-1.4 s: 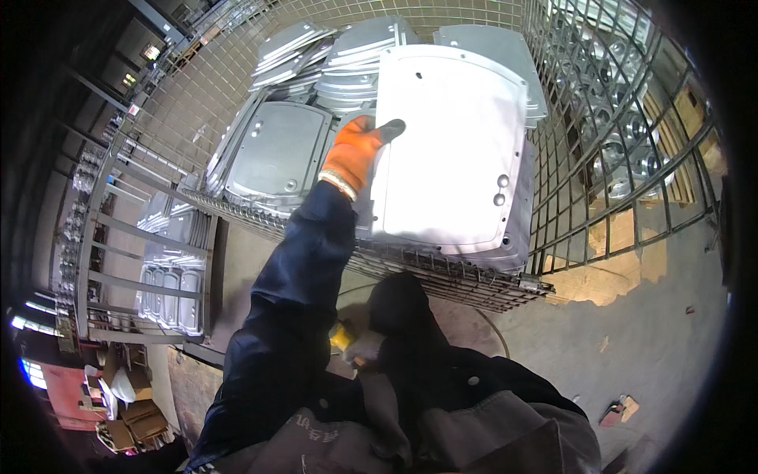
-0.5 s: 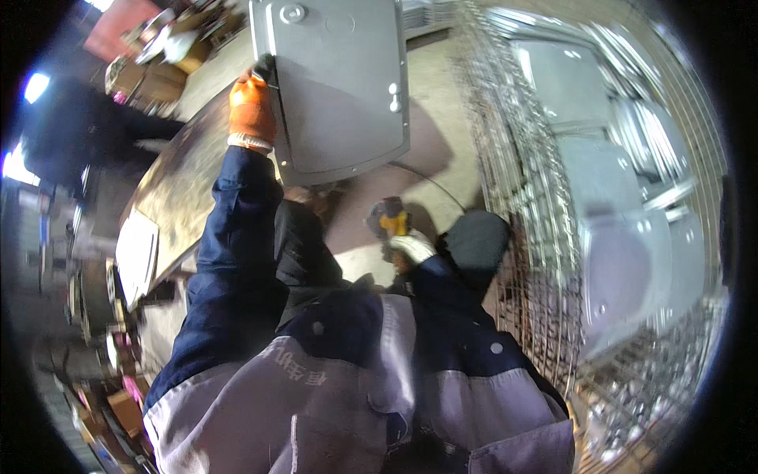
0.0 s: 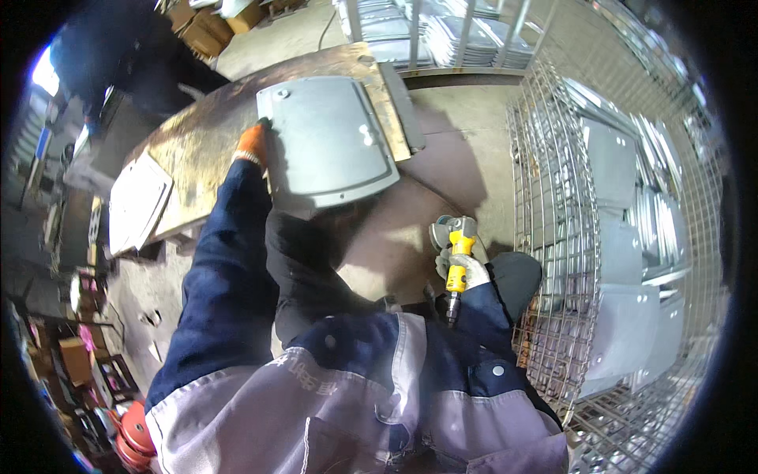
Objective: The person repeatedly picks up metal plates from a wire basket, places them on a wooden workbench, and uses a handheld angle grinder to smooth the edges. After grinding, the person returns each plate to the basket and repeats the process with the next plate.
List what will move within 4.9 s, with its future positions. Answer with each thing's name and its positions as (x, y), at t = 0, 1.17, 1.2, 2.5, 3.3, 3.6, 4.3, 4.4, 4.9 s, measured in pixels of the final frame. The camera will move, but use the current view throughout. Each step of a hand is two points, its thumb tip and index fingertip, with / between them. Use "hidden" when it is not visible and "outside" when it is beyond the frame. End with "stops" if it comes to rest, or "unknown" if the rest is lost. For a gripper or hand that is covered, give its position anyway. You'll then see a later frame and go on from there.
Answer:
gray metal plate: (326, 140) (321, 152) (321, 152) (321, 152) (321, 152) (321, 152) (321, 152) (327, 147) (308, 173)
yellow angle grinder: (458, 246) (311, 204) (311, 204) (311, 230) (425, 204) (408, 194) (468, 193) (478, 197) (484, 206)
left hand: (273, 128)/(275, 128) (311, 205)/(337, 201) (312, 204)/(338, 199) (320, 238)/(337, 239) (431, 213)/(442, 220) (419, 194)/(438, 206) (419, 196)/(433, 198) (396, 190)/(406, 186) (293, 228)/(308, 219)
right hand: (452, 259)/(449, 249) (324, 225)/(316, 209) (324, 225)/(316, 208) (325, 253)/(321, 237) (429, 233)/(432, 214) (427, 222)/(419, 202) (463, 206)/(459, 191) (479, 208)/(469, 193) (485, 216)/(475, 205)

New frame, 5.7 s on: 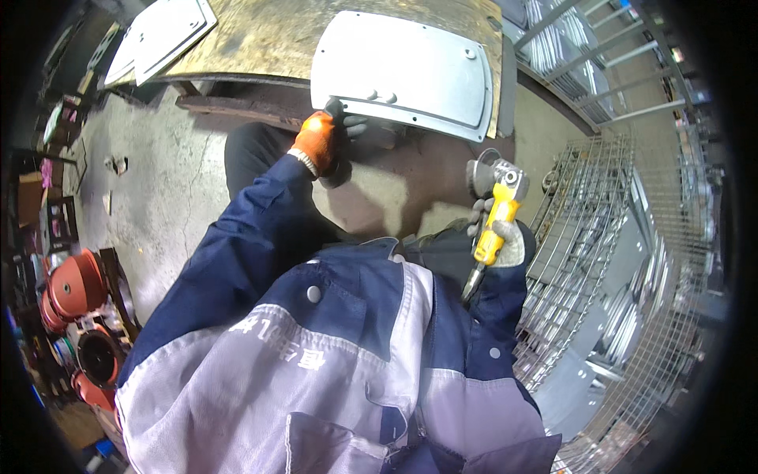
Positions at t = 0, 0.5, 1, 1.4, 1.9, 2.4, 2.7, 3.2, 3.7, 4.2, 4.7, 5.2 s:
gray metal plate: (403, 73) (402, 76) (402, 76) (402, 76) (402, 76) (402, 76) (402, 76) (402, 76) (402, 76) (402, 76) (372, 90) (408, 88)
yellow angle grinder: (501, 207) (370, 124) (375, 117) (434, 138) (451, 141) (476, 161) (344, 138) (385, 151) (434, 168) (514, 210) (512, 218) (490, 227)
left hand: (344, 122)/(356, 114) (367, 138)/(397, 152) (374, 115)/(402, 134) (441, 142)/(457, 169) (462, 146)/(474, 163) (482, 196)/(482, 194) (353, 150)/(368, 159) (388, 167)/(400, 175) (442, 183)/(444, 196) (464, 143)/(470, 154) (386, 149)/(375, 144) (321, 79)/(341, 91)
right hand: (498, 222)/(488, 201) (377, 156)/(375, 135) (382, 145)/(381, 129) (434, 169)/(435, 146) (454, 172)/(451, 154) (467, 190)/(467, 168) (348, 160)/(348, 149) (384, 177)/(391, 160) (426, 195)/(435, 177) (508, 207)/(505, 203) (509, 216)/(504, 211) (483, 243)/(481, 220)

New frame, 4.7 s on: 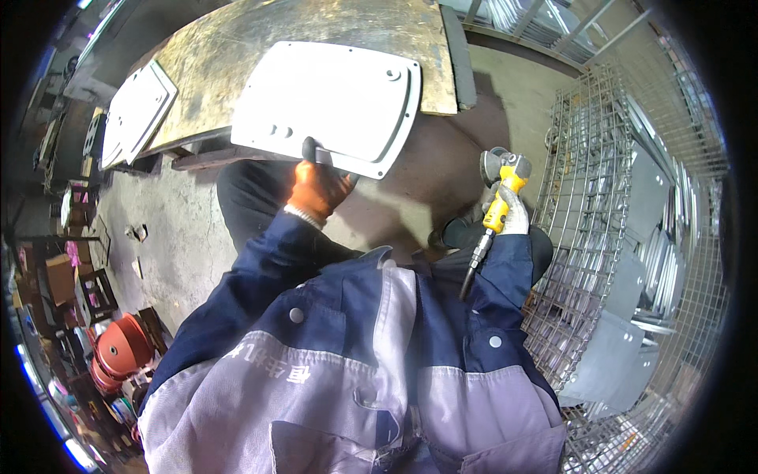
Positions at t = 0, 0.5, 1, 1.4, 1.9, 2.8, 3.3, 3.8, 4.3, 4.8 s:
gray metal plate: (328, 107) (356, 94) (354, 103) (354, 103) (354, 103) (354, 103) (354, 103) (316, 90) (351, 86) (348, 92)
yellow angle grinder: (507, 190) (470, 208) (363, 182) (353, 179) (428, 172) (347, 197) (468, 179) (510, 181) (507, 181) (395, 169)
left hand: (356, 159)/(350, 156) (277, 113)/(299, 118) (327, 189)/(369, 201) (349, 196)/(378, 197) (424, 197)/(443, 210) (360, 244)/(364, 213) (428, 213)/(441, 210) (310, 153)/(324, 145) (265, 115)/(286, 121) (340, 197)/(371, 203)
right hand: (503, 188)/(498, 184) (465, 226)/(460, 202) (356, 208)/(363, 190) (360, 201)/(358, 181) (430, 195)/(430, 178) (358, 225)/(355, 202) (456, 194)/(463, 185) (512, 184)/(502, 174) (506, 187)/(498, 179) (393, 185)/(393, 175)

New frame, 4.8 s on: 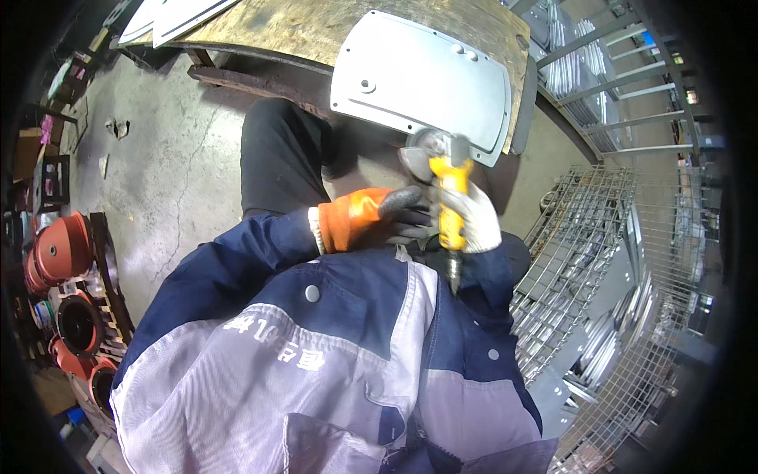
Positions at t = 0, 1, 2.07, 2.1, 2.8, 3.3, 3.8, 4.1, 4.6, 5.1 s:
gray metal plate: (423, 85) (423, 85) (423, 85) (423, 85) (423, 85) (423, 85) (423, 85) (423, 85) (406, 72) (359, 35)
yellow angle grinder: (450, 180) (462, 173) (401, 162) (407, 166) (494, 197) (383, 129) (422, 143) (502, 183) (525, 218) (528, 216)
left hand: (401, 185)/(423, 202) (458, 183)/(461, 208) (414, 184)/(422, 194) (420, 188)/(425, 197) (481, 247)/(497, 220) (389, 155)/(398, 161) (433, 191)/(437, 167) (484, 201)/(486, 196) (418, 98)/(431, 111) (335, 71)/(335, 35)
right hand: (445, 194)/(443, 183) (455, 195)/(456, 184) (403, 187)/(406, 171) (408, 189)/(412, 173) (479, 217)/(484, 209) (396, 160)/(384, 136) (427, 172)/(421, 152) (492, 192)/(492, 184) (526, 221)/(517, 211) (536, 220)/(526, 205)

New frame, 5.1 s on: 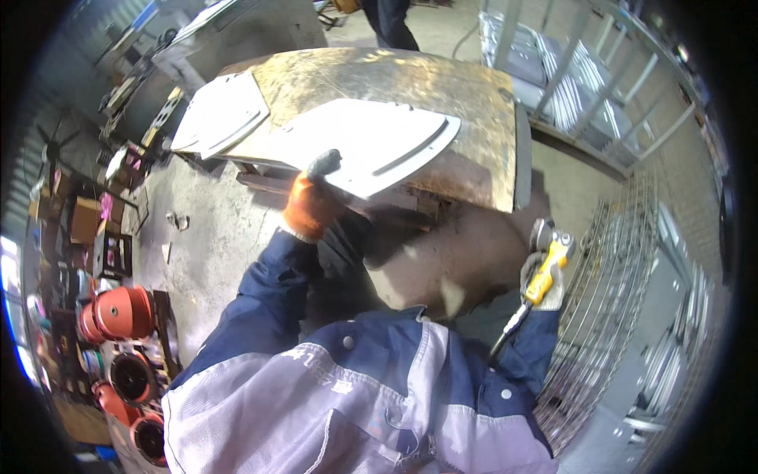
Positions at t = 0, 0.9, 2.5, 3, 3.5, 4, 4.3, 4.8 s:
gray metal plate: (361, 142) (239, 112) (261, 115) stops
gray metal plate: (598, 444) (598, 444) (631, 453) (550, 167) (427, 161) (418, 163) stops
yellow angle grinder: (548, 267) (565, 338) (521, 365) (539, 326) (532, 319) (471, 265) (384, 224) (384, 221)
left hand: (343, 181)/(334, 152) (339, 57)/(345, 49) (644, 433)/(638, 434) (522, 131)/(518, 132) (422, 183)/(440, 188) (437, 284)/(461, 301) (379, 245)/(404, 248) (385, 237)/(400, 235)
right hand: (556, 268)/(545, 257) (557, 344)/(555, 324) (540, 357)/(537, 350) (531, 331)/(530, 322) (524, 330)/(524, 315) (460, 283)/(461, 268) (387, 237)/(386, 231) (388, 237)/(392, 227)

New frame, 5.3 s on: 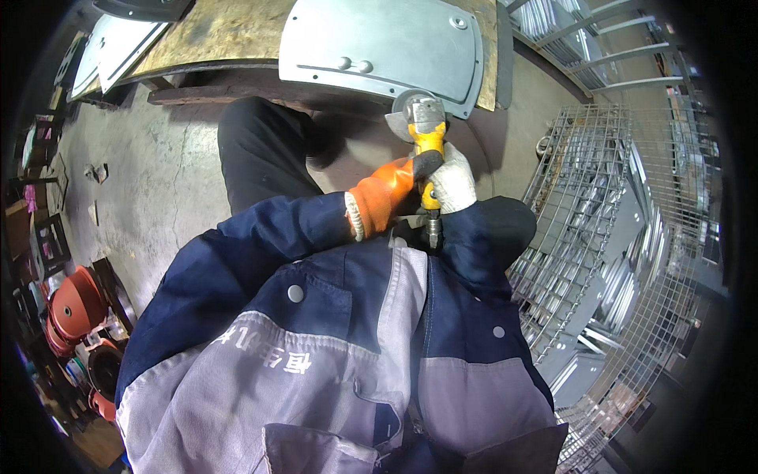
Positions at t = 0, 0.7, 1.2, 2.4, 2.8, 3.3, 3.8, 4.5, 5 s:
gray metal plate: (381, 50) (381, 50) (381, 50) (381, 50) (388, 42) (336, 48) (301, 42) stops
yellow angle grinder: (426, 137) (391, 99) (328, 73) (466, 120) (524, 188) (510, 195) (367, 129) (333, 108) (421, 111)
left hand: (431, 156)/(441, 170) (407, 112)/(426, 133) (337, 71)/(369, 77) (492, 133)/(499, 140) (447, 98)/(458, 110) (310, 112)/(306, 101) (236, 127)/(245, 121) (319, 134)/(355, 132) (402, 129)/(425, 144)
right hand: (420, 162)/(422, 150) (392, 122)/(389, 108) (334, 86)/(336, 84) (469, 133)/(466, 130) (529, 186)/(517, 179) (512, 203)/(502, 193) (357, 147)/(359, 131) (336, 124)/(336, 114) (415, 125)/(412, 113)

